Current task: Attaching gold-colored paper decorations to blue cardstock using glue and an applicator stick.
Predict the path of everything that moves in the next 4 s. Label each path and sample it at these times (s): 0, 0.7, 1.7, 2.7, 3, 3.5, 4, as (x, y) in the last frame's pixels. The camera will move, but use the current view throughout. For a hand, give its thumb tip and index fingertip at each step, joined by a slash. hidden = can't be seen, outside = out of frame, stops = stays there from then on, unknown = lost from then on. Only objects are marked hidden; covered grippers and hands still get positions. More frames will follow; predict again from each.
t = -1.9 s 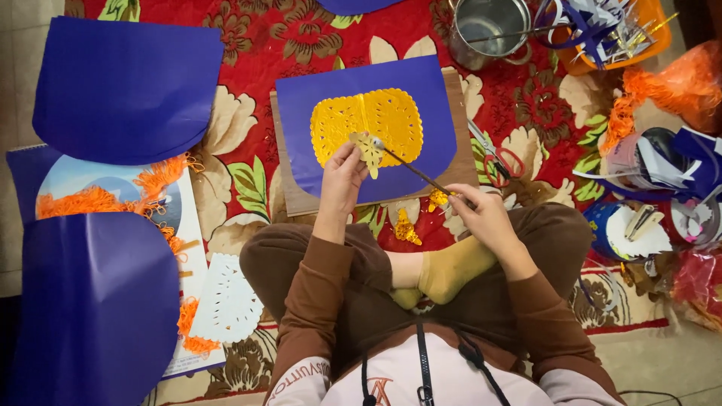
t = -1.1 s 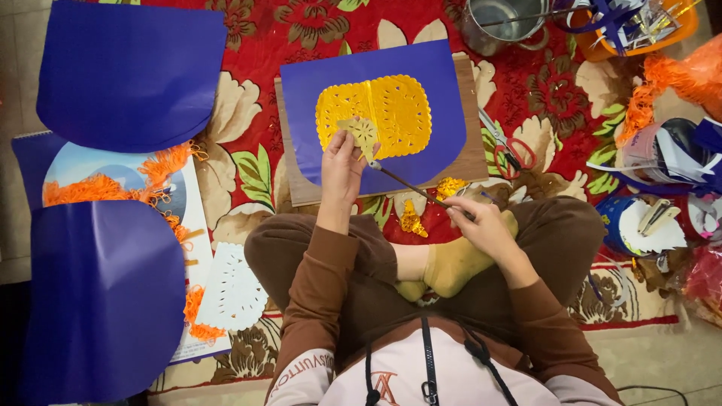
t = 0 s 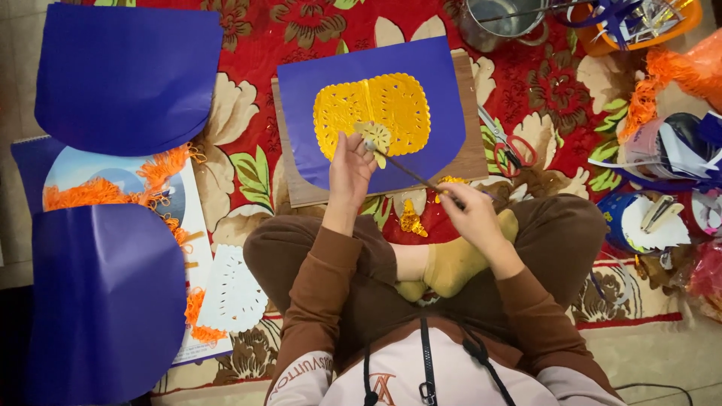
thin dark glue applicator stick: (415, 176) (417, 162) (432, 177) hidden hidden hidden hidden
small triangular gold paper ornament: (375, 140) (386, 147) (384, 140) (404, 130) (414, 129) (434, 124) (439, 122)
left hand: (340, 135)/(359, 139) (374, 154)/(366, 125) (373, 149)/(364, 118) (390, 141)/(393, 113) (402, 143)/(401, 117) (424, 147)/(420, 141) (427, 135)/(421, 138)
right hand: (443, 196)/(435, 188) (445, 186)/(436, 177) (459, 200)/(454, 190) (456, 91)/(449, 86) (418, 139)/(417, 136) (438, 130)/(441, 127) (441, 134)/(445, 133)

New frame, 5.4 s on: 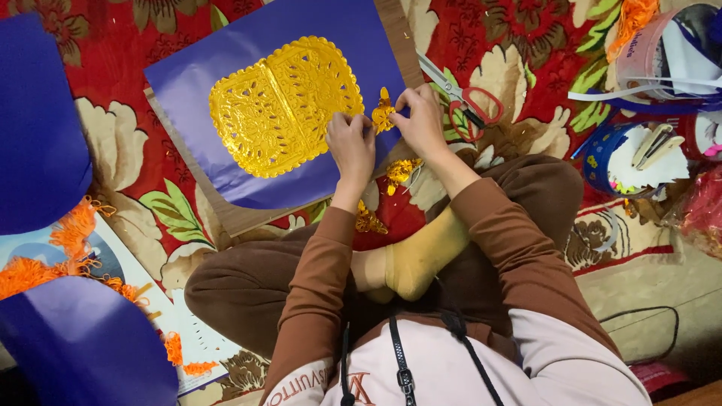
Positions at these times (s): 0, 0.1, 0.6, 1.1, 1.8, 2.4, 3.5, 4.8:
small triangular gold paper ornament: (384, 114) (382, 113) (383, 112) (384, 115) (363, 134) stops
small triangular gold paper ornament: hidden hidden hidden hidden hidden hidden (306, 150) (277, 259)
left hand: (372, 128)/(367, 129) (371, 129)/(368, 128) (372, 155)/(381, 126) (368, 165)/(371, 134) (354, 194)/(354, 172) (358, 192)/(355, 171) (309, 154)/(300, 143) (268, 261)/(259, 244)
right hand: (390, 117)/(399, 110) (389, 115)/(397, 105) (389, 112)/(384, 99) (400, 112)/(385, 95) (328, 96)/(326, 61) (379, 112)/(372, 110) (352, 32)/(360, 15) (390, 122)/(375, 119)

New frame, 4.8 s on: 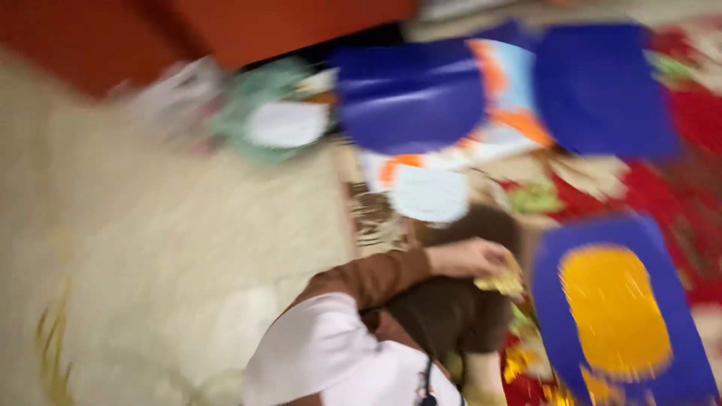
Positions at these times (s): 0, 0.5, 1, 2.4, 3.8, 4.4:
small triangular gold paper ornament: (502, 281) (524, 273) (548, 265) (593, 282) (613, 275) (618, 285)
left hand: (504, 275)/(518, 268) (552, 295)/(566, 290) (539, 283)/(555, 266) (594, 271)/(621, 264) (610, 261)/(630, 251) (614, 264)/(638, 263)

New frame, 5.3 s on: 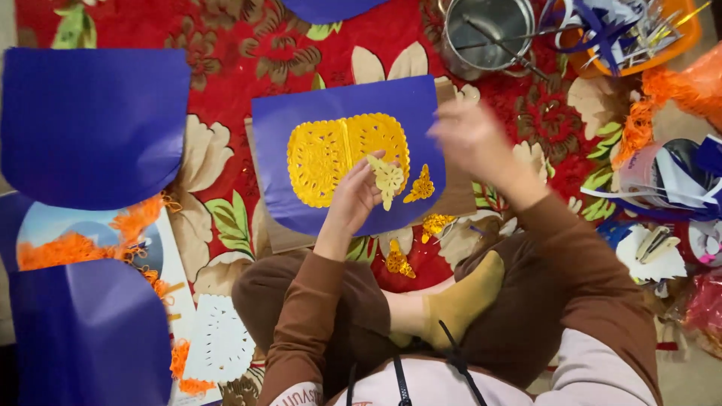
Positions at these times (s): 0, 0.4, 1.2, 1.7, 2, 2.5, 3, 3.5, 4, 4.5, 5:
small triangular gold paper ornament: (387, 178) (394, 165) (417, 93) (413, 87) (419, 84) (417, 87) (421, 93) (418, 99) stops
large folded gold paper cutout with white back: hidden hidden hidden hidden hidden hidden (373, 118) (390, 165) hidden hidden hidden
left hand: (368, 167)/(380, 150) (371, 155)/(392, 150) (394, 164)/(401, 158) (403, 133)/(406, 110) (405, 112)/(414, 86) (407, 114)/(411, 91) (404, 114)/(410, 90) (406, 122)/(407, 93) (354, 143)/(343, 114) (264, 191)/(254, 188) (274, 189)/(264, 185)
right hand: (447, 125)/(436, 116) (408, 162)/(405, 160) (425, 94)/(430, 92) (426, 90)/(429, 77) (414, 124)/(414, 99) (411, 126)/(415, 102) (414, 127)/(417, 110) (425, 114)/(431, 92) (425, 82)/(421, 62) (463, 84)/(468, 64) (393, 214)/(395, 219)

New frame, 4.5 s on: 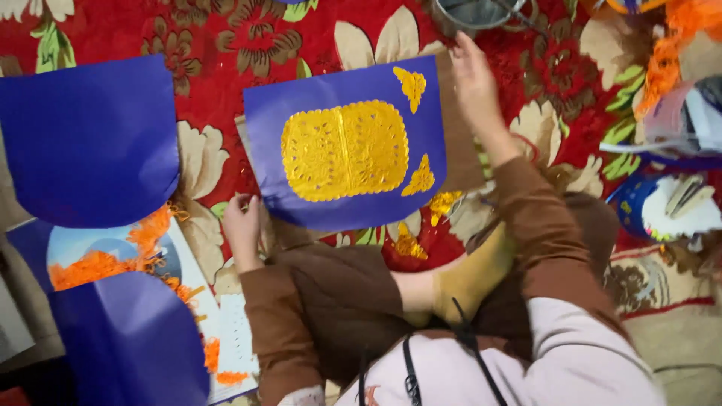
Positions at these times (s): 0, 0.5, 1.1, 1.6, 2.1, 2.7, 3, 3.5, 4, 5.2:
small triangular gold paper ornament: (421, 178) (421, 178) (421, 178) (367, 43) outside outside stops
blue cardstock with large gold medallion: (346, 145) (341, 143) (338, 134) (274, 46) outside outside stops
plain blue cardstock sheet: (90, 139) (90, 139) (90, 139) (90, 139) (90, 139) (90, 139) (90, 139) (85, 132) (215, 103) (322, 127)
left hand: (259, 199)/(249, 196) (270, 194)/(259, 191) (265, 185)/(261, 185) (209, 172)/(215, 170) (217, 164)/(223, 156) (227, 159)/(230, 153) (215, 168)/(218, 165) (196, 185)/(196, 186) (176, 222)/(190, 213) (321, 305)/(324, 305)
right hand: (449, 69)/(453, 46) (392, 209)/(395, 213) (367, 178)/(378, 178) outside outside outside (214, 75)/(209, 74) (132, 165)/(135, 163) (318, 108)/(323, 107) (509, 189)/(495, 186)

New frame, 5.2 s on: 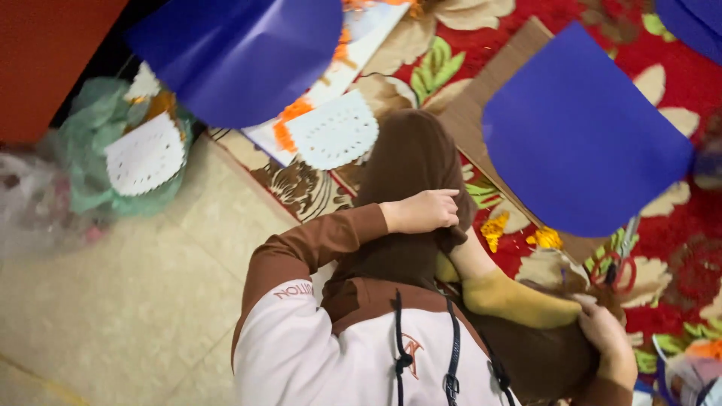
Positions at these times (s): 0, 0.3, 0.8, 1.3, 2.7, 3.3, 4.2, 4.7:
large folded gold paper cutout with white back: hidden hidden hidden hidden hidden hidden (394, 95) (538, 168)
left hand: (448, 222)/(446, 224) (407, 208)/(405, 208) (342, 120)/(337, 96) (338, 122)/(326, 95) (289, 142)/(295, 142) (299, 140)/(294, 134) (300, 163)/(288, 149) (515, 162)/(521, 143)
right hand: (582, 309)/(572, 297) (583, 315)/(580, 307) (589, 306)/(593, 317) (596, 271)/(602, 270) (316, 158)/(319, 156) (312, 155)/(311, 150) (419, 116)/(421, 120) (588, 192)/(616, 180)

